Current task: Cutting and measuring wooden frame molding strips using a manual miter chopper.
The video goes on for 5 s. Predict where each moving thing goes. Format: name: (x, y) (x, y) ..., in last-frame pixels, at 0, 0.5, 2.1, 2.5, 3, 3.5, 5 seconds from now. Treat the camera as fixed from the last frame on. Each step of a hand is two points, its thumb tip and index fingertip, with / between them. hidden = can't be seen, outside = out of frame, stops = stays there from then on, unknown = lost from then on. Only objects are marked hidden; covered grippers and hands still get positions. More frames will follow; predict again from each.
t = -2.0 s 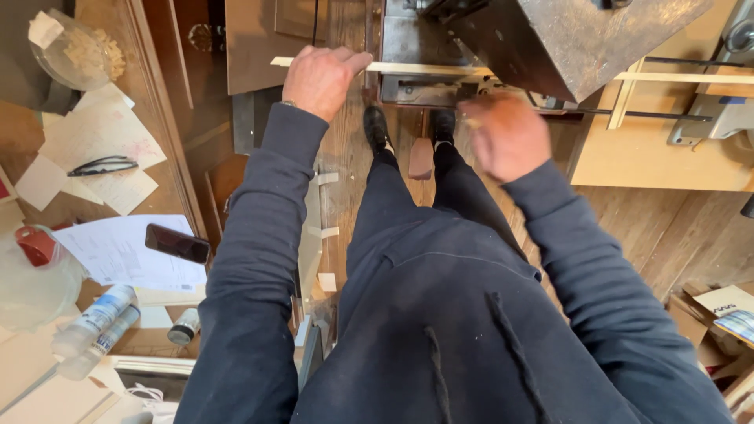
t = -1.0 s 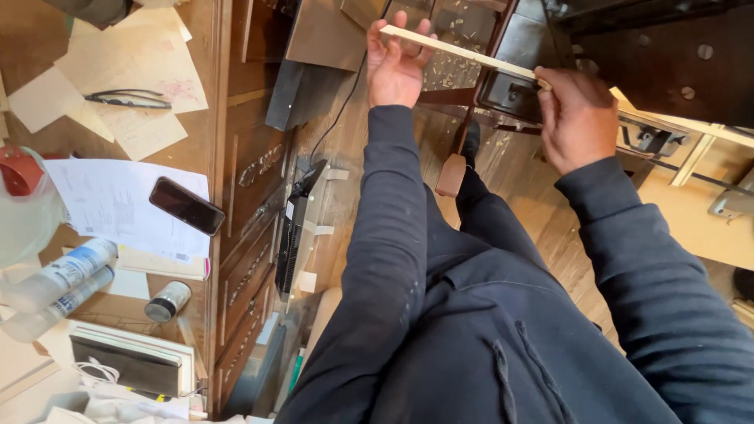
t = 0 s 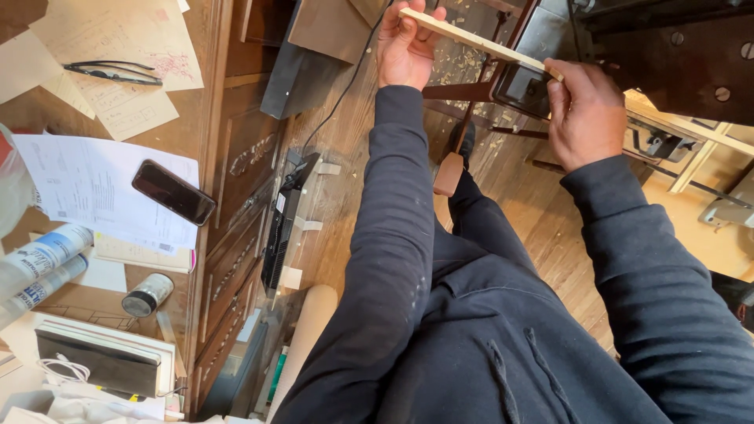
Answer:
long wooden molding strip: (642, 112) (651, 108) hidden (557, 68) (706, 147) outside outside
left hand: (405, 24)/(401, 8) (379, 25)/outside (280, 253)/(273, 262) (334, 211)/(329, 205) (592, 116)/(614, 99) (614, 70)/(620, 60) (591, 57)/(595, 48)
right hand: (556, 85)/(552, 68) (561, 83)/(556, 68) (595, 68)/(592, 43) (589, 95)/(578, 79) (594, 110)/(594, 95) (636, 84)/(637, 61) (599, 114)/(621, 69)

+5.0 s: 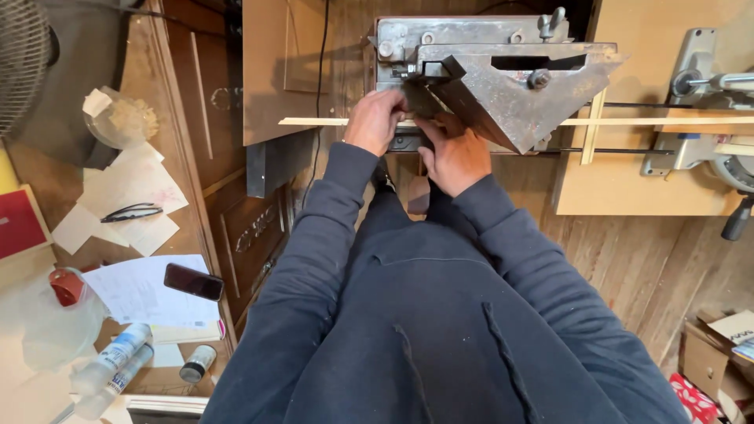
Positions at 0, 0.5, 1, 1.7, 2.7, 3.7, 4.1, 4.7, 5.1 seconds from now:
long wooden molding strip: (571, 121) (591, 118) (587, 117) (578, 120) (550, 116) (539, 118) (537, 126) (577, 120) (616, 116)
small wooden block: hidden hidden hidden hidden hidden (669, 177) (661, 175) (543, 147) hidden
left hand: (402, 113)/(399, 107) (400, 115)/(408, 109) (409, 126)/(404, 120) (399, 121)/(417, 116) (394, 117)/(407, 113) (415, 114)/(414, 104) (409, 126)/(410, 118) (421, 113)/(422, 107) (421, 111)/(444, 110)
right hand: (422, 151)/(419, 117) (424, 152)/(418, 114) (426, 153)/(418, 112) (472, 212)/(471, 203) (468, 221)/(470, 212) (656, 174)/(674, 172) (659, 178)/(667, 180) (556, 149)/(556, 142) (529, 108)/(531, 96)

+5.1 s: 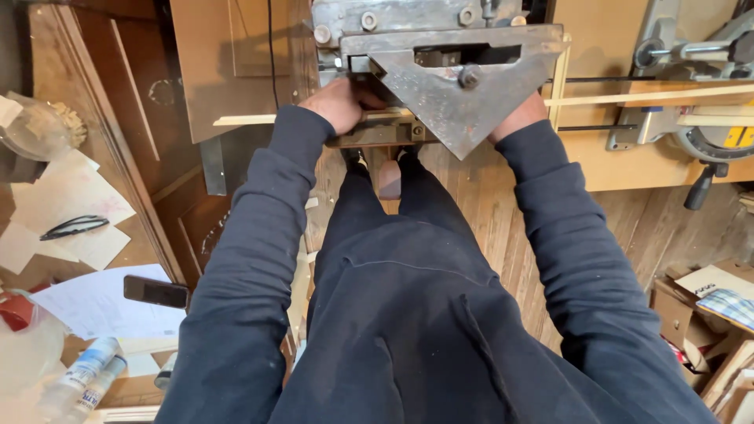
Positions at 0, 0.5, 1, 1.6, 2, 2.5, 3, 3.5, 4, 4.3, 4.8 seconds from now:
long wooden molding strip: (560, 101) (540, 98) (537, 95) (532, 99) (532, 99) (531, 100) (531, 97) (532, 96) (529, 93) (528, 95) (521, 97)
right hand: (470, 97)/(473, 83) (459, 123)/(459, 98) (452, 124)/(452, 101) (449, 123)/(449, 100) (451, 123)/(450, 99) (452, 121)/(453, 102) (457, 121)/(458, 104) (450, 121)/(450, 100) (452, 119)/(451, 100) (451, 115)/(452, 90) (451, 115)/(445, 95)

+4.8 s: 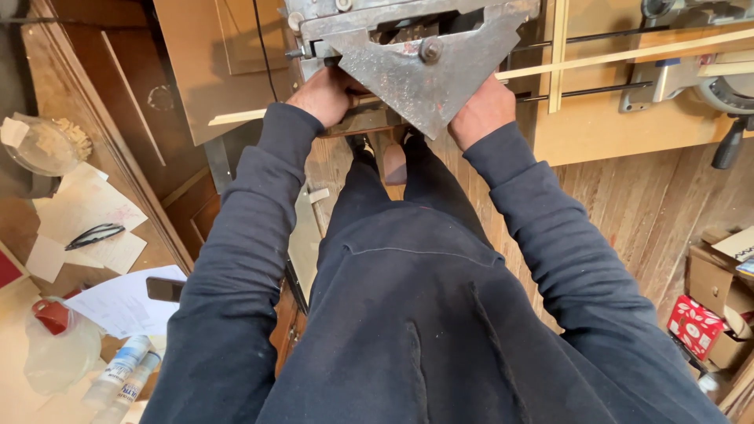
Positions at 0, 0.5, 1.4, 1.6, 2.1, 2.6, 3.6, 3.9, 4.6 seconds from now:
long wooden molding strip: (518, 73) (517, 72) (537, 55) (536, 60) stops
left hand: (353, 96)/(368, 89) (356, 95)/(372, 88) (364, 85)/(379, 74) (355, 87)/(376, 79) (363, 90)/(376, 77) (358, 91)/(374, 78) (359, 88)/(374, 79) (363, 91)/(375, 79) (361, 95)/(369, 84)
right hand: (443, 98)/(435, 78) (443, 98)/(440, 72) (452, 85)/(457, 65) (452, 92)/(454, 65) (449, 94)/(449, 68) (452, 93)/(455, 69) (459, 92)/(456, 73) (458, 94)/(452, 81) (451, 90)/(454, 75)

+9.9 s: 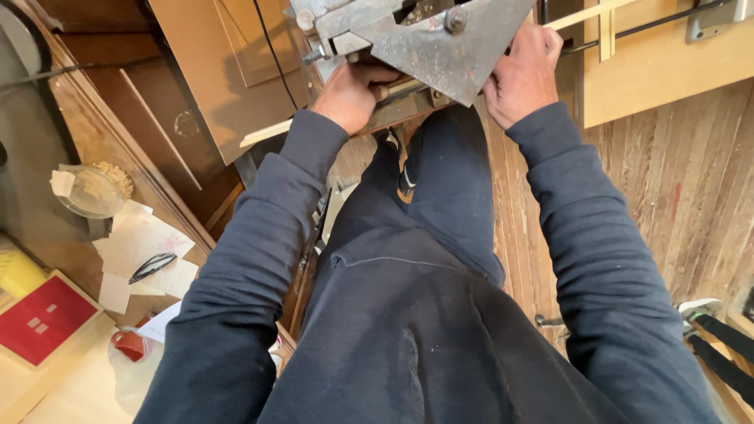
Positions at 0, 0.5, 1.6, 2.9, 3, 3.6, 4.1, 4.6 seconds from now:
long wooden molding strip: (563, 22) (568, 23) (565, 35) (691, 23) (718, 29) outside (721, 57) (721, 57)
short wooden molding piece: hidden hidden (328, 109) (325, 206) (338, 212) (410, 246) (446, 243) (433, 227)
left hand: (386, 90)/(395, 74) (386, 90)/(397, 76) (330, 110)/(348, 95) (295, 190)/(302, 167) (308, 199)/(312, 177) (383, 243)/(377, 217) (494, 232)/(525, 203) (488, 244)/(521, 219)
right hand: (486, 72)/(476, 61) (488, 75)/(478, 64) (486, 77)/(477, 61) (509, 77)/(495, 48) (518, 70)/(502, 49) (561, 41)/(547, 41) (581, 114)/(557, 105) (525, 196)/(513, 189)

